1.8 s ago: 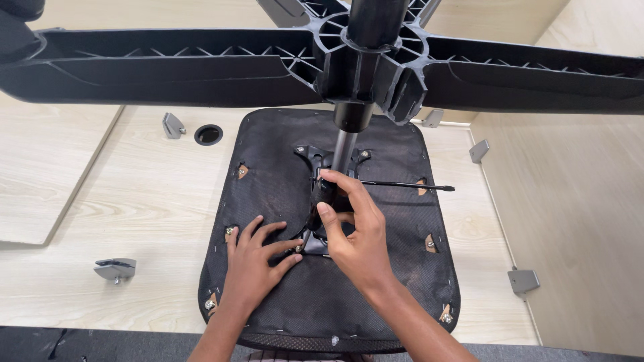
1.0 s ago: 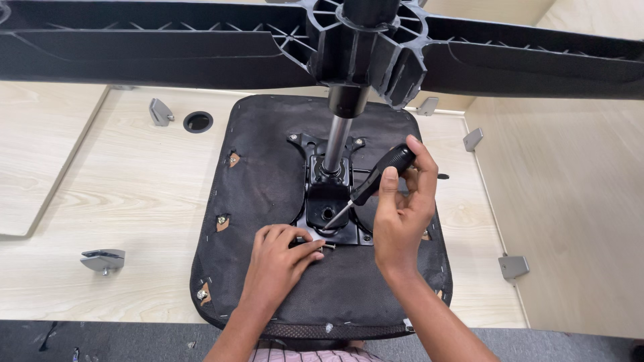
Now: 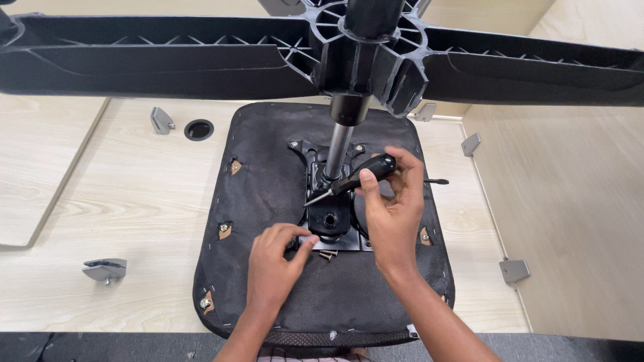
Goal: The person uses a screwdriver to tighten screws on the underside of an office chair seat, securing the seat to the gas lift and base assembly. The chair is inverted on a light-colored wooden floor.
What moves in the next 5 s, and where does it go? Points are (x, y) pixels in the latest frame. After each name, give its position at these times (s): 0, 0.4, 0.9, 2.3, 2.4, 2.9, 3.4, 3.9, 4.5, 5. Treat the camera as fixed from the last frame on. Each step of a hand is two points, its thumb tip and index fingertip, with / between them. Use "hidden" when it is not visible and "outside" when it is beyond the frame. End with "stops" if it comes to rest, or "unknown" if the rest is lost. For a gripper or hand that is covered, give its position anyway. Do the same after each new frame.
black-handled screwdriver: (351, 181) (373, 177) (380, 175) (403, 149) (403, 148) (401, 144) (404, 144) (375, 128) (372, 129) (377, 132)
left hand: (315, 240)/(305, 236) (323, 194)/(305, 169) (331, 182)/(320, 172) (345, 194)/(327, 160) stops
right hand: (363, 172)/(383, 148) (418, 165)/(417, 165) (424, 163)/(414, 167) (429, 140)/(436, 140) (429, 139)/(437, 139) (423, 134)/(432, 132) (429, 132)/(436, 135) (377, 109)/(386, 108) (366, 115)/(378, 116) (370, 125)/(381, 116)

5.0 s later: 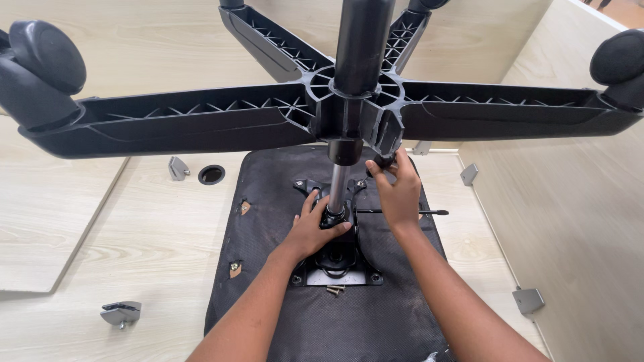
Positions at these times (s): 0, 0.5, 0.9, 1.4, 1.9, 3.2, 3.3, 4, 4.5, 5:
right hand: (367, 163)/(377, 153) (377, 163)/(387, 151) (378, 166)/(395, 149) (370, 151)/(380, 151) (384, 153)/(383, 149) (392, 143)/(390, 129) (387, 144)/(385, 140) (393, 138)/(405, 149) (384, 138)/(398, 138) (375, 146)/(385, 140)

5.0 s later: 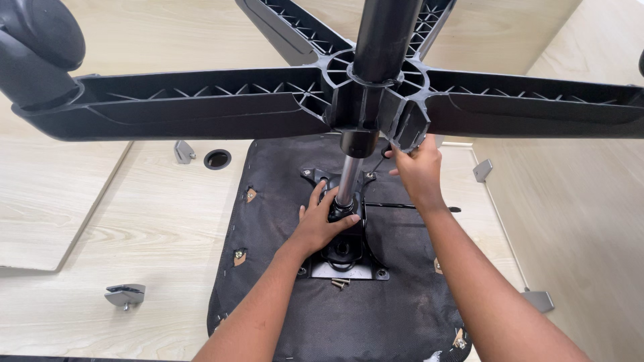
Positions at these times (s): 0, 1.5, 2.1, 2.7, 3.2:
black-handled screwdriver: (387, 152) (400, 158) (390, 147) (382, 145) (380, 147)
right hand: (391, 138)/(401, 132) (391, 147)/(413, 144) (401, 132)/(398, 133) (389, 143)/(388, 129) (390, 128)/(390, 122)

